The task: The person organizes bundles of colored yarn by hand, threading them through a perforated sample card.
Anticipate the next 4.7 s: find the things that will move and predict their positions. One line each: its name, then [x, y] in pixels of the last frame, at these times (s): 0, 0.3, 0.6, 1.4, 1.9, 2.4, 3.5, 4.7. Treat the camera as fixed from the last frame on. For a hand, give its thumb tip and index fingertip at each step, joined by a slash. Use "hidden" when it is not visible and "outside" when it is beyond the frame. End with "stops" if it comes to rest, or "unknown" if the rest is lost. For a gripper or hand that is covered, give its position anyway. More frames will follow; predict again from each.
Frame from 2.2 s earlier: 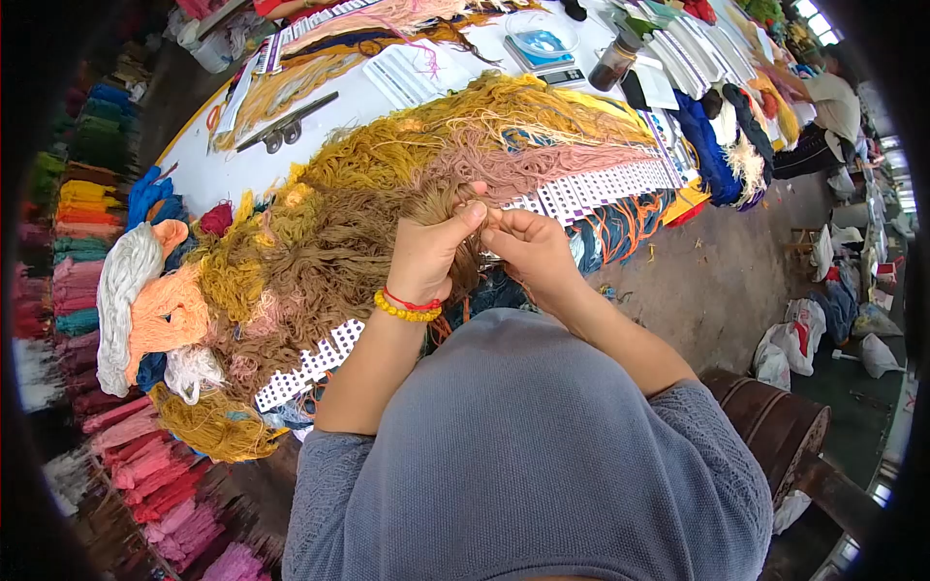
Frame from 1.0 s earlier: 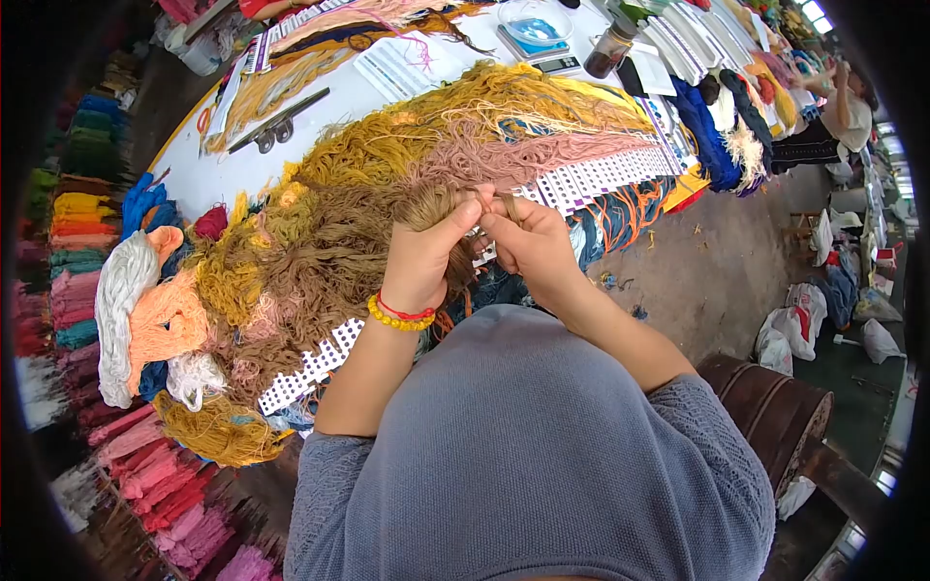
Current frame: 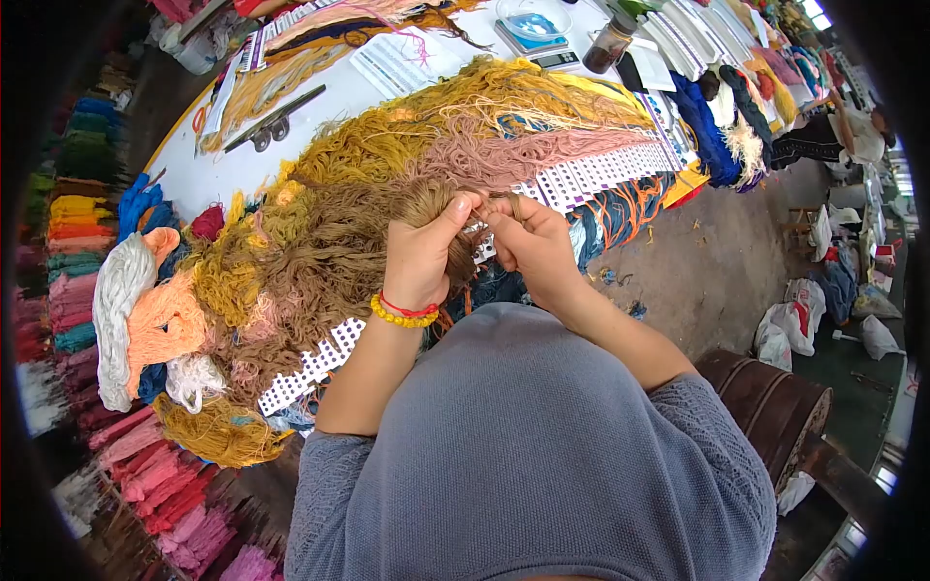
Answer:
brown yarn bundle: [352, 237] [355, 236] [384, 232] [344, 216] [390, 227] [391, 230] [401, 215] [337, 236]
left hand: [466, 198]/[474, 195] [469, 202]/[476, 197] [354, 199]/[363, 218] [383, 185]/[392, 191] [519, 196]/[522, 201] [518, 197]/[521, 202] [517, 189]/[523, 190] [294, 169]/[302, 181]
right hand: [490, 215]/[486, 219] [490, 219]/[490, 221] [556, 161]/[555, 167] [609, 138]/[603, 137] [529, 195]/[530, 192] [526, 193]/[530, 189] [535, 194]/[537, 186] [512, 88]/[502, 68]

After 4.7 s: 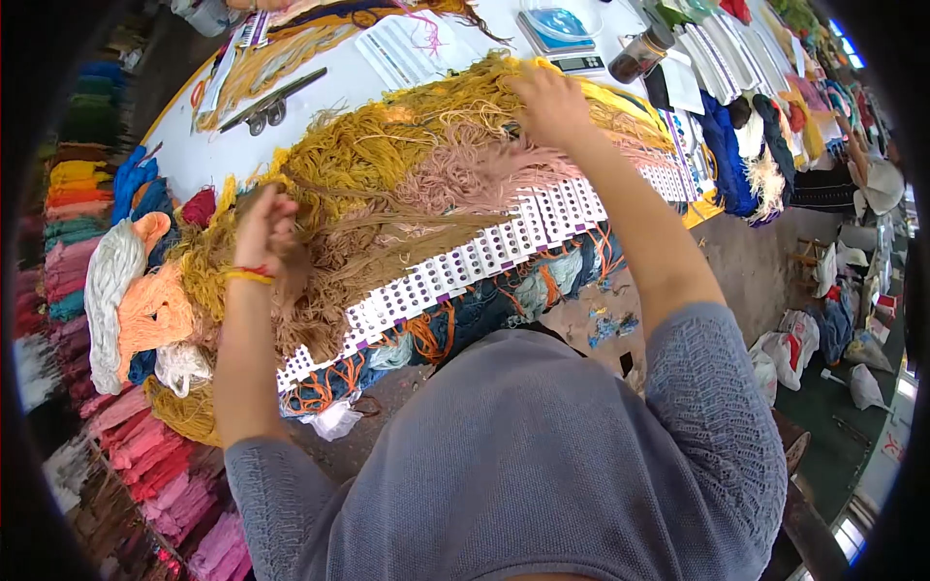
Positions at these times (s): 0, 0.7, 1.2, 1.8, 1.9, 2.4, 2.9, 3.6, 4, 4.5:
brown yarn bundle: [317, 259] [449, 182] [516, 216] [437, 278] [425, 289] [401, 302] [386, 298] [391, 291] stops
left hand: [273, 185]/[282, 198] [536, 102]/[576, 112] [624, 147]/[646, 154] [592, 197]/[600, 194] [583, 207]/[592, 204] [566, 230]/[576, 217] [511, 212]/[562, 210] [546, 231]/[570, 221] [550, 237]/[568, 228] [552, 251]/[551, 245]
right hand: [523, 104]/[514, 79] [587, 107]/[578, 111] [643, 175]/[628, 171] [608, 223]/[592, 226] [604, 232]/[588, 235] [591, 246]/[579, 246] [574, 246]/[566, 249] [553, 253]/[544, 249] [552, 259]/[546, 259] [555, 258]/[548, 263]

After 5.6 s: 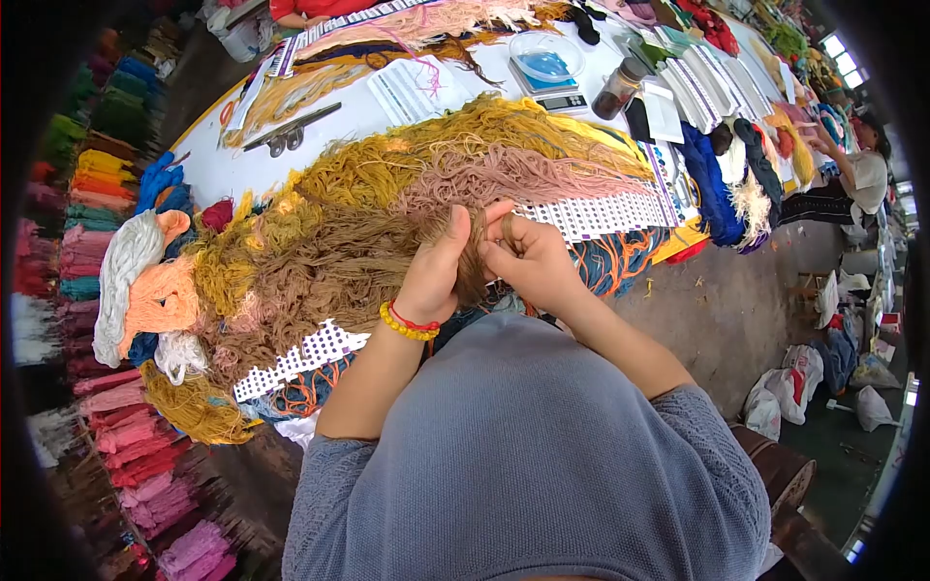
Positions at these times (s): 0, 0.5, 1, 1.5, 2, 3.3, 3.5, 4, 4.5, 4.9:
brown yarn bundle: [349, 256] [352, 253] [352, 253] [352, 248] [357, 249] [368, 245] [370, 245] [374, 252] [386, 248] [343, 250]
left hand: [456, 206]/[509, 208] [453, 202]/[509, 210] [449, 203]/[504, 212] [485, 228]/[494, 212] [489, 231]/[495, 214] [485, 234]/[501, 223] [487, 238]/[503, 231] [485, 221]/[510, 222] [315, 242]/[312, 257] [165, 274]/[171, 276]
right hand: [484, 249]/[484, 250] [486, 250]/[483, 246] [493, 239]/[490, 241] [497, 236]/[497, 241] [518, 227]/[512, 234] [512, 247]/[506, 257] [527, 244]/[510, 248] [502, 255]/[508, 249] [625, 169]/[622, 178] [790, 167]/[785, 168]

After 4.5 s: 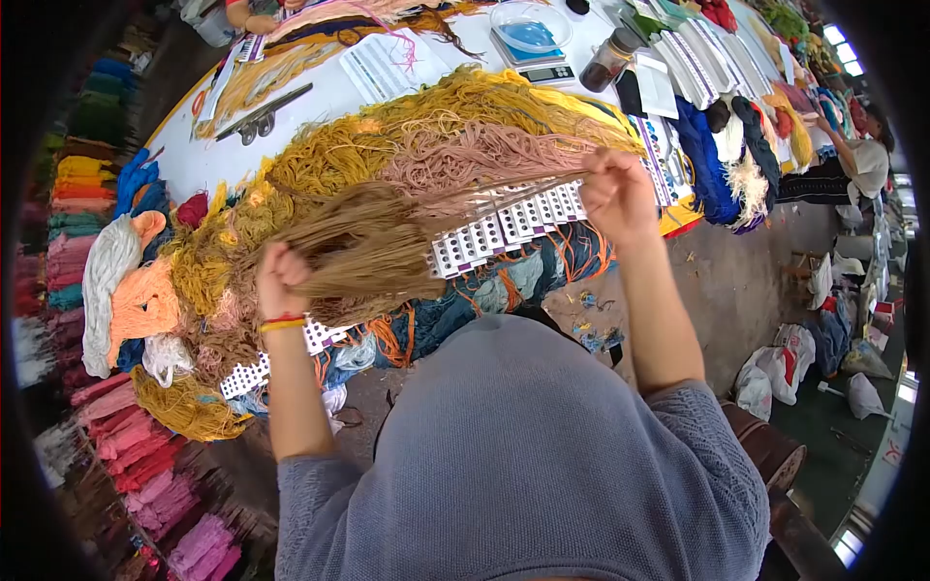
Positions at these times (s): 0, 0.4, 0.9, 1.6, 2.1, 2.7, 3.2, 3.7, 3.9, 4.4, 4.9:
brown yarn bundle: [349, 250] [298, 262] [353, 247] [355, 247] [355, 243] [358, 233] [355, 243] [356, 243] [356, 242] [359, 239] [360, 233]
left hand: [280, 241]/[278, 258] [140, 285]/[145, 287] [480, 216]/[482, 224] [482, 216]/[485, 220] [467, 222]/[461, 225] [473, 209]/[484, 218] [464, 218]/[471, 220] [457, 216]/[465, 220] [468, 215]/[474, 219] [472, 220]/[477, 233] [463, 200]/[483, 203]
right hand: [614, 154]/[612, 164] [795, 155]/[789, 155] [501, 207]/[503, 207] [490, 214]/[499, 206] [493, 219]/[500, 207] [495, 217]/[500, 208] [481, 228]/[490, 203] [483, 225]/[493, 206] [489, 240]/[500, 238] [511, 208]/[517, 220] [524, 200]/[528, 212]

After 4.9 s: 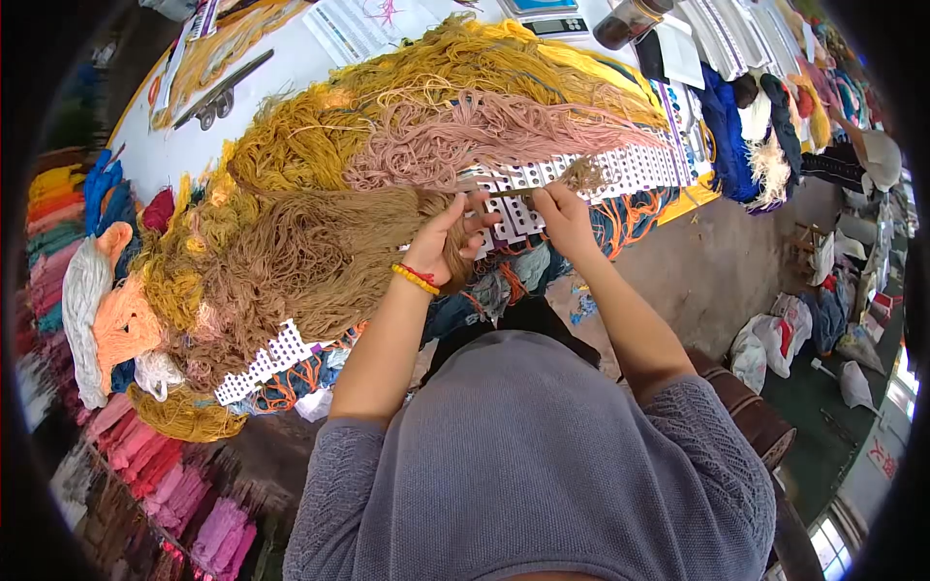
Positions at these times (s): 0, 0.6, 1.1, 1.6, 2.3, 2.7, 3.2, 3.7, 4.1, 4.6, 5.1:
brown yarn bundle: [334, 247] [333, 248] [321, 249] [283, 268] [298, 336] [315, 363] [330, 374] [350, 377] [351, 373] [357, 364] [375, 366]
left hand: [458, 197]/[484, 198] [474, 198]/[490, 207] [387, 218]/[391, 235] [227, 202]/[257, 218] [497, 215]/[537, 209] [565, 270]/[559, 221] [587, 290]/[566, 217] [587, 283]/[586, 235] [593, 294]/[581, 231] [578, 272]/[589, 248] [555, 259]/[590, 235]
right hand: [534, 193]/[538, 206] [515, 220]/[524, 192] [489, 222]/[493, 187] [475, 221]/[480, 192] [556, 251]/[550, 242] [576, 276]/[571, 276] [591, 282]/[584, 283] [612, 276]/[601, 277] [601, 283]/[593, 283] [614, 284]/[601, 288] [607, 283]/[598, 261]

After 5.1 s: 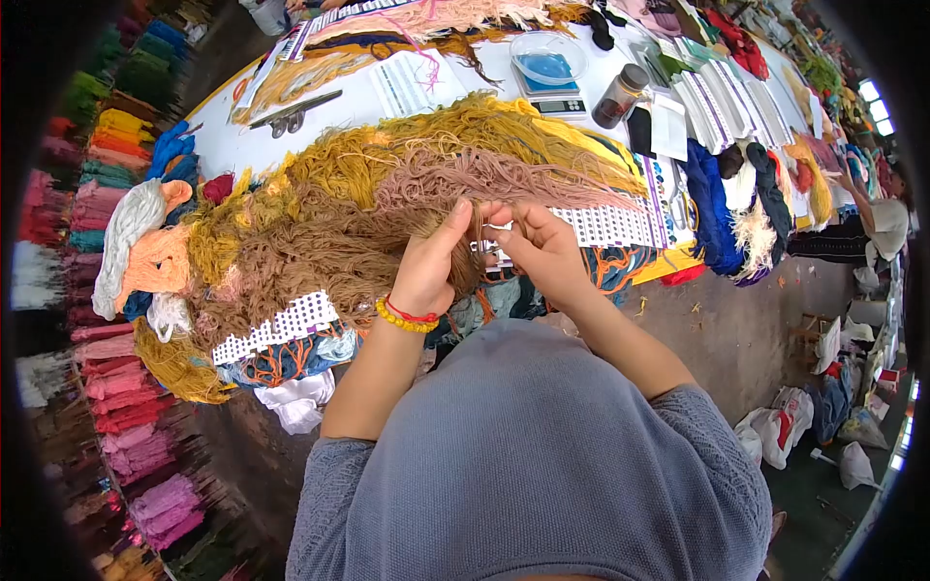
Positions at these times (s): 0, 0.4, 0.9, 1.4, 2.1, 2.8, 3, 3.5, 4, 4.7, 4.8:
right hand: [500, 232]/[494, 218] [503, 246]/[497, 237] [499, 249]/[494, 242] [490, 249]/[490, 254] [480, 251]/[486, 257] [485, 246]/[485, 248] [483, 240]/[485, 244] [490, 245]/[490, 243] [506, 232]/[488, 238] [467, 241]/[466, 243] [466, 242]/[467, 243]

